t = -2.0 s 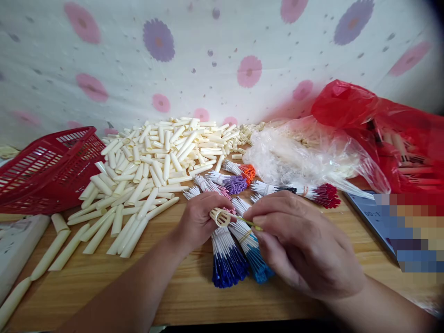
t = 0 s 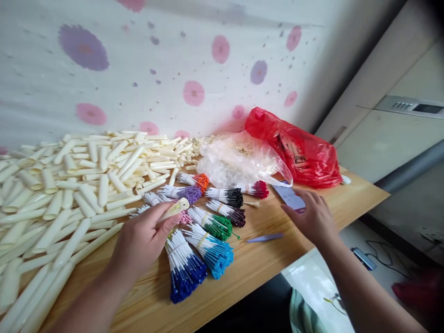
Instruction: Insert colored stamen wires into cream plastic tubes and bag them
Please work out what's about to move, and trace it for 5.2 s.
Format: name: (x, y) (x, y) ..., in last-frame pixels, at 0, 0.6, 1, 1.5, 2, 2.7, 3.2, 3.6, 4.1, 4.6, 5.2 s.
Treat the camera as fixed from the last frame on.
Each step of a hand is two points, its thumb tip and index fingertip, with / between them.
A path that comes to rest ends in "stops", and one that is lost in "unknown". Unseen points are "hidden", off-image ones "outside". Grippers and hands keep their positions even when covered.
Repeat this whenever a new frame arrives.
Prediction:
cream slotted plastic tube: (175, 209) (163, 202) (130, 191) (131, 209) (137, 207) (155, 220) (160, 230) (166, 230) (171, 228) (177, 217) (174, 212)
pink-tipped stamen wire: hidden hidden hidden hidden hidden (178, 211) (186, 231) (171, 230) (173, 224) hidden hidden
left hand: (177, 217)/(176, 207) (164, 209)/(161, 200) (137, 196)/(138, 193) (150, 205)/(141, 215) (152, 202)/(152, 204) (179, 217)/(179, 228) (181, 219)/(179, 223) (181, 220)/(180, 229) (182, 225)/(180, 223) (179, 221)/(181, 215) (179, 217)/(175, 210)
right hand: (281, 205)/(289, 190) (292, 204)/(299, 188) (233, 202)/(230, 198) (162, 209)/(167, 209) (183, 200)/(185, 204) (183, 208)/(177, 210) (217, 243)/(211, 246) (190, 236)/(175, 248) (185, 225)/(172, 233) (188, 211)/(185, 217) (183, 207)/(183, 212)

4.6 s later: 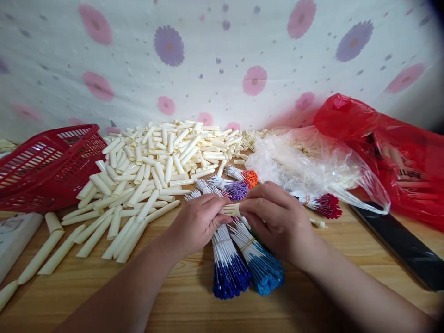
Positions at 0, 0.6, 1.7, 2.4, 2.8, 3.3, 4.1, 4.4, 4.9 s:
cream slotted plastic tube: (230, 211) (228, 205) (225, 199) (226, 199) (226, 199) (222, 206) (217, 218) (221, 219) (222, 215)
purple-tipped stamen wire: hidden hidden hidden hidden hidden (240, 199) (293, 226) (253, 230) (247, 219)
left hand: (232, 216)/(232, 208) (232, 212)/(226, 202) (220, 201)/(230, 195) (220, 202)/(227, 195) (221, 203)/(230, 193) (238, 212)/(233, 219) (236, 215)/(234, 217) (237, 215)/(233, 221) (236, 217)/(227, 218)
right hand: (246, 209)/(241, 215) (239, 202)/(239, 208) (238, 190)/(236, 194) (238, 190)/(237, 192) (253, 183)/(253, 188) (248, 203)/(242, 204) (328, 227)/(343, 216) (281, 248)/(264, 254) (264, 231)/(253, 231)

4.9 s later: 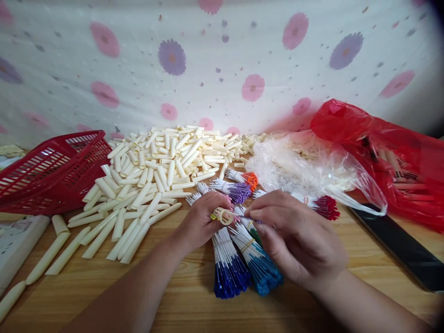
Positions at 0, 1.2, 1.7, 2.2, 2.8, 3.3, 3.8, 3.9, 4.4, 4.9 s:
cream slotted plastic tube: (223, 216) (228, 211) (228, 205) (227, 201) (219, 195) (215, 193) (213, 196) (225, 213) (213, 205) (214, 216)
orange-tipped stamen wire: hidden hidden hidden hidden hidden hidden (241, 190) (240, 193) (235, 207) (279, 249)
left hand: (236, 217)/(228, 219) (230, 216)/(230, 208) (231, 210)/(223, 206) (229, 208)/(219, 206) (220, 200)/(214, 205) (216, 197)/(209, 204) (216, 199)/(215, 199) (219, 210)/(227, 207) (231, 213)/(228, 224) (230, 213)/(228, 217)
right hand: (260, 228)/(249, 227) (244, 214)/(238, 215) (242, 204)/(240, 211) (237, 200)/(238, 205) (254, 176)/(248, 178) (251, 183)/(251, 184) (260, 199)/(259, 203) (246, 214)/(245, 220) (239, 210)/(236, 206) (302, 274)/(309, 283)

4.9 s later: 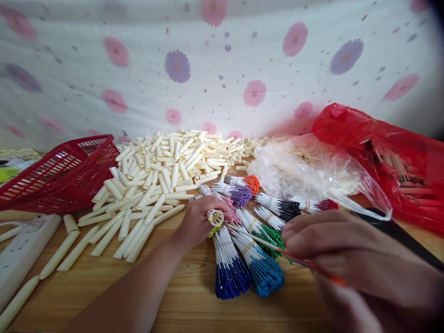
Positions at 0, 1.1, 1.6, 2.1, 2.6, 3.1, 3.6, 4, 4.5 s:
cream slotted plastic tube: (215, 217) (225, 216) (231, 211) (234, 210) (232, 203) (228, 202) (234, 230) (232, 219) (210, 198)
orange-tipped stamen wire: (274, 247) (245, 215) hidden hidden hidden hidden hidden hidden hidden
left hand: (231, 215)/(229, 218) (232, 217)/(227, 213) (230, 215)/(234, 205) (233, 216)/(230, 206) (230, 211)/(224, 203) (234, 213)/(230, 217) (232, 241)/(230, 241) (232, 233)/(228, 230) (229, 215)/(223, 219)
right hand: (295, 270)/(300, 277) (258, 223)/(252, 227) (248, 215)/(240, 212) (247, 208)/(248, 216) (243, 204)/(242, 209) (233, 274)/(241, 274) (244, 265)/(242, 265) (282, 259)/(288, 277) (227, 209)/(222, 209)

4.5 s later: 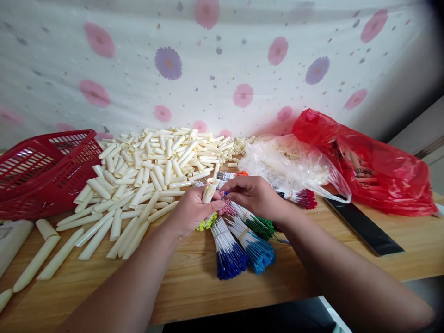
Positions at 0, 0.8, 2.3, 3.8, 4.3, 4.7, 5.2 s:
cream slotted plastic tube: (210, 191) (216, 207) (227, 200) (246, 237) (242, 227) (237, 217) (215, 195)
dark blue-tipped stamen wire: (225, 195) (277, 204) hidden hidden hidden hidden hidden
light blue-tipped stamen wire: hidden hidden hidden hidden (277, 247) (257, 221) (235, 193)
left hand: (228, 204)/(222, 209) (228, 203)/(226, 205) (231, 206)/(225, 198) (240, 232)/(247, 240) unknown
right hand: (227, 198)/(222, 199) (288, 212)/(289, 206) (240, 198)/(239, 202) (265, 243)/(263, 248) (288, 245)/(291, 256) (265, 219)/(266, 226) (237, 194)/(232, 193)

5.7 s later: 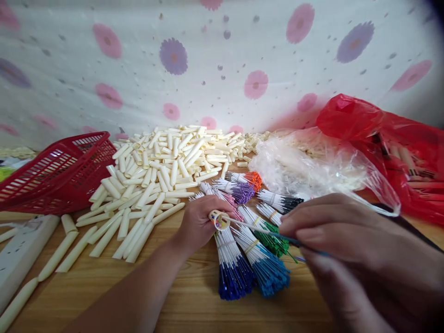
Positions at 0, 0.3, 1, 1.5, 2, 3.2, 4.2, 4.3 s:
cream slotted plastic tube: (220, 219) (221, 223) (228, 215) (234, 214) (230, 206) (218, 217) (230, 226) (231, 227)
light blue-tipped stamen wire: (271, 233) (247, 234) (237, 216) hidden hidden hidden hidden hidden
blue tweezers: (300, 259) (300, 259) (300, 259) (300, 259) (300, 259) (320, 264) (262, 255) (262, 255)
left hand: (231, 214)/(232, 216) (236, 214)/(236, 220) (238, 223)/(234, 212) (240, 224)/(231, 212) (236, 214)/(224, 207) (241, 228)/(229, 235) (243, 235)/(232, 235) (243, 234)/(232, 234)
right hand: (297, 263)/(297, 250) (271, 247)/(257, 245) (249, 220)/(238, 215) (248, 213)/(247, 220) (246, 211)/(238, 215) (344, 278)/(331, 266) (278, 256)/(268, 253) (277, 255)/(267, 252)

